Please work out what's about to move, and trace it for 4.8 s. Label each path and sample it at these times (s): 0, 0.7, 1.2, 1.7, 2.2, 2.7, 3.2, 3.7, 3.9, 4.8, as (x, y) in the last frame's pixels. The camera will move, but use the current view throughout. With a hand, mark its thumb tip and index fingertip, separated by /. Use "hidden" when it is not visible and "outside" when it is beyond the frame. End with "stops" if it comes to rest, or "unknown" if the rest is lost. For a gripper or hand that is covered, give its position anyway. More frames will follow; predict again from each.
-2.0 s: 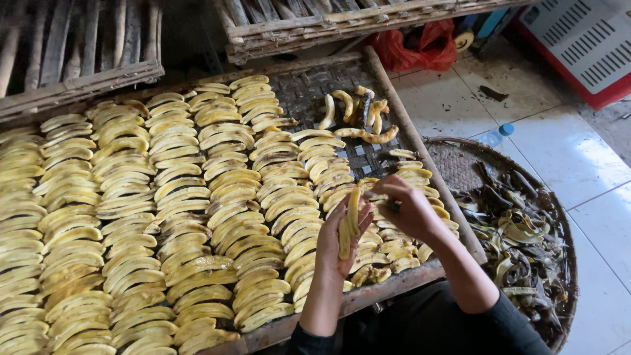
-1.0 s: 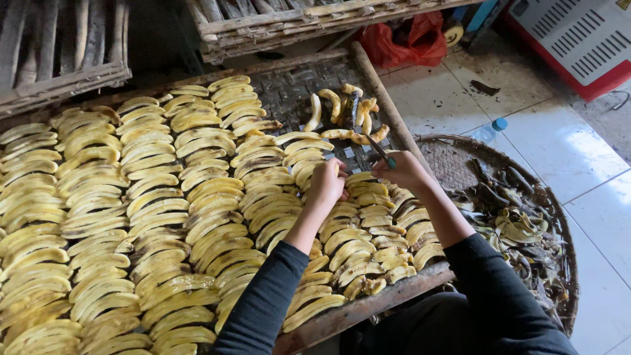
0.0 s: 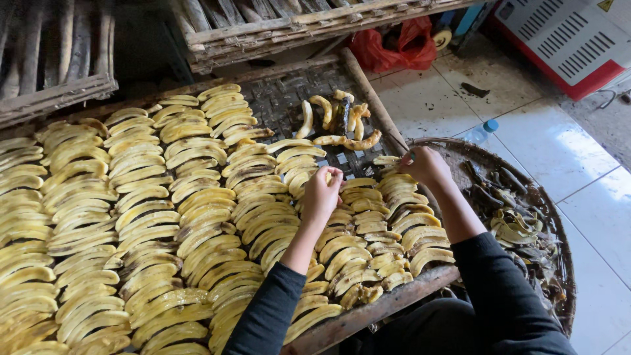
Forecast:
teal-handled knife: (407, 153) (371, 167) (371, 160) (392, 155) (385, 151) (375, 146) (358, 210) (338, 238) (342, 232) (370, 192)
sliced peeled banana: (329, 178) (341, 165) (353, 174) (352, 175) (352, 175) (352, 175) (352, 175) (352, 175) (352, 175) hidden
brown-spotted peeled banana: (364, 143) (364, 143) (364, 143) (364, 143) (364, 143) (359, 131) (312, 203) (295, 216) (312, 224) (330, 232)
left hand: (341, 173)/(340, 175) (329, 150)/(331, 146) (336, 179)/(340, 173) (338, 178)/(342, 174) (318, 165)/(322, 155) (307, 169)/(303, 158) (274, 180)/(288, 167) (255, 193)/(273, 187) (278, 189)/(291, 190) (319, 203)/(339, 187)
right hand: (400, 169)/(406, 163) (353, 174)/(350, 168) (362, 164)/(361, 161) (381, 166)/(385, 160) (370, 154)/(374, 144) (361, 148)/(364, 128) (357, 222)/(350, 191) (344, 247)/(328, 215) (346, 238)/(331, 208) (362, 203)/(363, 175)

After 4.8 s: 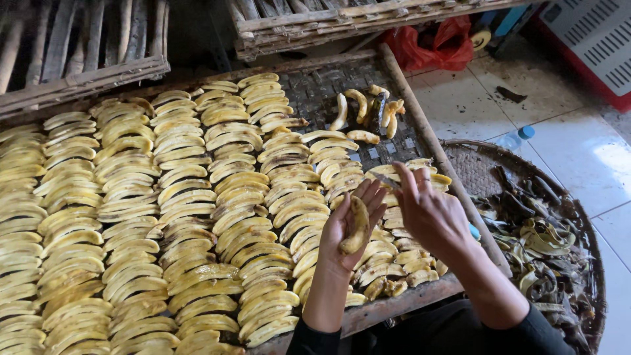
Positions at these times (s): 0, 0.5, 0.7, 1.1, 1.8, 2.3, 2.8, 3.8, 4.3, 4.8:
teal-handled knife: (399, 189) (392, 180) (394, 146) (400, 149) (392, 149) (421, 139) (378, 146) (403, 145) (380, 146) (381, 223)
brown-spotted peeled banana: (357, 225) (352, 219) (337, 226) (331, 236) (360, 158) (402, 148) (364, 156) hidden hidden hidden
short peeled banana: (363, 136) (363, 136) (363, 136) (363, 136) (363, 136) (363, 136) (363, 136) (364, 137) (371, 140) (346, 197)
left hand: (345, 197)/(366, 183) (346, 196)/(357, 184) (328, 200)/(336, 186) (322, 209)/(328, 193) (339, 154)/(330, 148) (324, 183)/(312, 173) (312, 192)/(302, 183) (314, 197)/(305, 187) (348, 169)/(338, 152) (320, 181)/(333, 183)
right hand: (390, 200)/(394, 172) (380, 193)/(375, 179) (381, 157)/(377, 150) (390, 160)/(392, 153) (376, 166)/(372, 155) (407, 146)/(404, 140) (369, 152)/(368, 148) (364, 148)/(367, 134) (371, 159)/(383, 153) (394, 241)/(378, 205)

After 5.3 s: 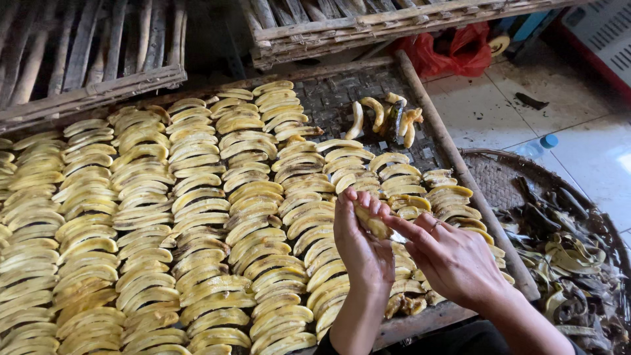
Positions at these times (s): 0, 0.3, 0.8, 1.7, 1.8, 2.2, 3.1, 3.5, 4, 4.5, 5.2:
teal-handled knife: (399, 237) (406, 236) (415, 227) (414, 231) (440, 185) (442, 156) (434, 146) (436, 123) (417, 151) (392, 187) (492, 236)
woven bamboo tray of banana slices: (237, 210) (237, 210) (237, 210) (237, 210) (237, 210) (237, 210) (237, 210) (237, 210) (237, 210) (237, 210) (233, 224)
short peeled banana: (372, 222) (381, 231) (385, 233) (400, 237) (392, 238) (375, 241) (419, 158) (422, 160) hidden hidden hidden
pale curved peeled banana: (357, 120) (357, 120) (357, 120) (357, 120) (357, 120) (357, 120) (357, 120) (357, 120) (353, 113) (330, 224) (292, 320)
left hand: (344, 194)/(354, 200) (357, 198)/(366, 206) (364, 204)/(372, 209) (398, 222)/(413, 218) (391, 221)/(401, 216) (368, 220)/(375, 209) (330, 208)/(331, 185) (334, 210)/(328, 195) (317, 212)/(309, 198) (295, 204)/(306, 185) (266, 261)/(285, 247)
right hand: (408, 248)/(388, 213) (407, 244)/(389, 212) (402, 237)/(388, 209) (411, 241)/(405, 226) (420, 195)/(415, 186) (429, 163)/(426, 156) (422, 155)/(421, 149) (422, 129)/(429, 127) (346, 115)/(361, 115) (374, 201)/(377, 199) (479, 239)/(487, 258)

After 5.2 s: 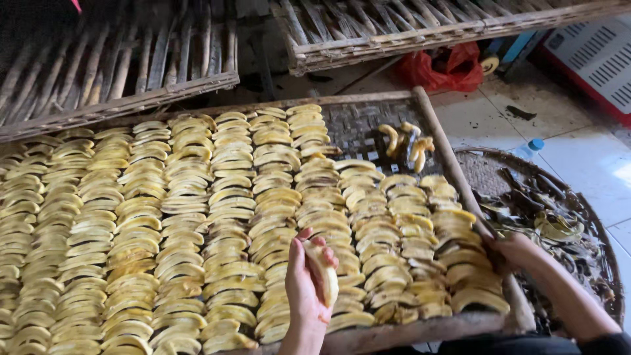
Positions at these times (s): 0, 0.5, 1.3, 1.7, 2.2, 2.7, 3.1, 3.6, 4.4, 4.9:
teal-handled knife: (493, 235) (484, 289) (459, 242) (392, 283) (375, 316) (370, 292) (380, 263) (369, 231) (356, 166) (354, 198)
woven bamboo tray of banana slices: (256, 219) (239, 233) (217, 231) (201, 244) stops
pale curved peeled banana: (323, 271) (315, 294) (298, 282) (330, 272) (323, 310) (328, 330) (344, 323) (325, 275) (309, 235) (315, 238)
left hand: (291, 242)/(308, 231) (284, 257)/(303, 243) (266, 244)/(282, 226) (298, 231)/(307, 208) (290, 249)/(305, 229) (310, 243)/(326, 238) (332, 243)/(344, 243) (332, 225)/(347, 219) (310, 215)/(315, 206) (305, 221)/(306, 211)
right hand: (481, 238)/(490, 256) (464, 276)/(471, 299) (441, 237)/(454, 259) (399, 294)/(388, 260) (388, 326)/(372, 290) (376, 302)/(362, 264) (371, 269)/(360, 240) (365, 254)/(355, 207) (346, 175)/(348, 165) (337, 203)/(338, 203)

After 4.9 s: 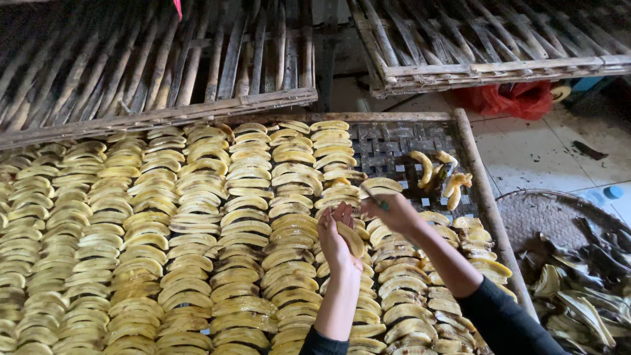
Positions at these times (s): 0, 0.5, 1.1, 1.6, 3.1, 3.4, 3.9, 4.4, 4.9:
teal-handled knife: (380, 202) (388, 159) (373, 178) (358, 198) (391, 246) (393, 227) (398, 202) (403, 205) (391, 201)
pale curved peeled banana: (350, 238) (376, 165) (384, 169) stops
yellow curved peeled banana: (425, 166) (425, 166) (421, 158) (340, 227) (332, 235) (329, 250) (334, 244) (358, 234) (349, 223)
left hand: (329, 218)/(331, 208) (339, 209)/(319, 202) (344, 217)/(334, 207) (323, 201)/(326, 183) (330, 195)/(346, 190) (347, 193)/(362, 193) (363, 193)/(380, 181) (377, 210)/(391, 203) (360, 204)/(374, 195)
right hand: (362, 205)/(363, 205) (377, 163)/(377, 157) (426, 159)/(430, 157) (342, 215)/(362, 213) (395, 256)/(384, 222) (396, 238)/(389, 206) (394, 208)/(397, 187) (394, 219)/(383, 196) (382, 216)/(365, 196)

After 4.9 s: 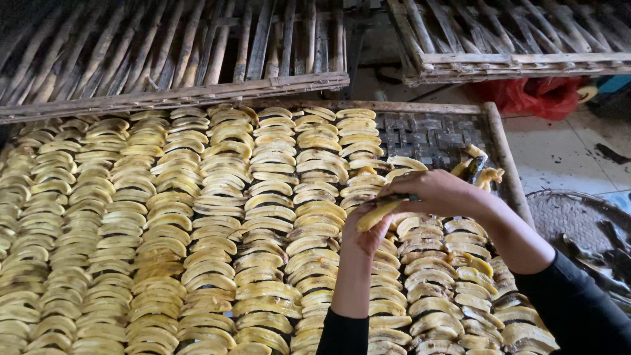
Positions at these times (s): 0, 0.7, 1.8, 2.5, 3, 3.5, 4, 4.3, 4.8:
teal-handled knife: (404, 197) (428, 143) (414, 134) (448, 158) (476, 180) (457, 243) (471, 229) (519, 243) (492, 225)
yellow curved peeled banana: (379, 215) (379, 221) (400, 140) (404, 142) stops
banana with dark peel: (474, 164) (474, 164) (474, 164) (478, 170) (465, 174) (553, 260) (610, 271) outside (579, 242)
left hand: (370, 200)/(384, 191) (370, 203)/(377, 192) (347, 193)/(330, 186) (367, 201)/(354, 193) (422, 207)/(412, 189) (445, 243)/(440, 215) (452, 236)/(459, 222) (463, 224)/(453, 202) (452, 204)/(450, 188)
right hand: (395, 211)/(378, 191) (410, 145)/(411, 147) (398, 135)/(402, 138) (461, 174)/(493, 182) (455, 173)/(455, 178) (462, 252)/(470, 217) (483, 236)/(470, 222) (524, 226)/(506, 226) (473, 228)/(479, 217)

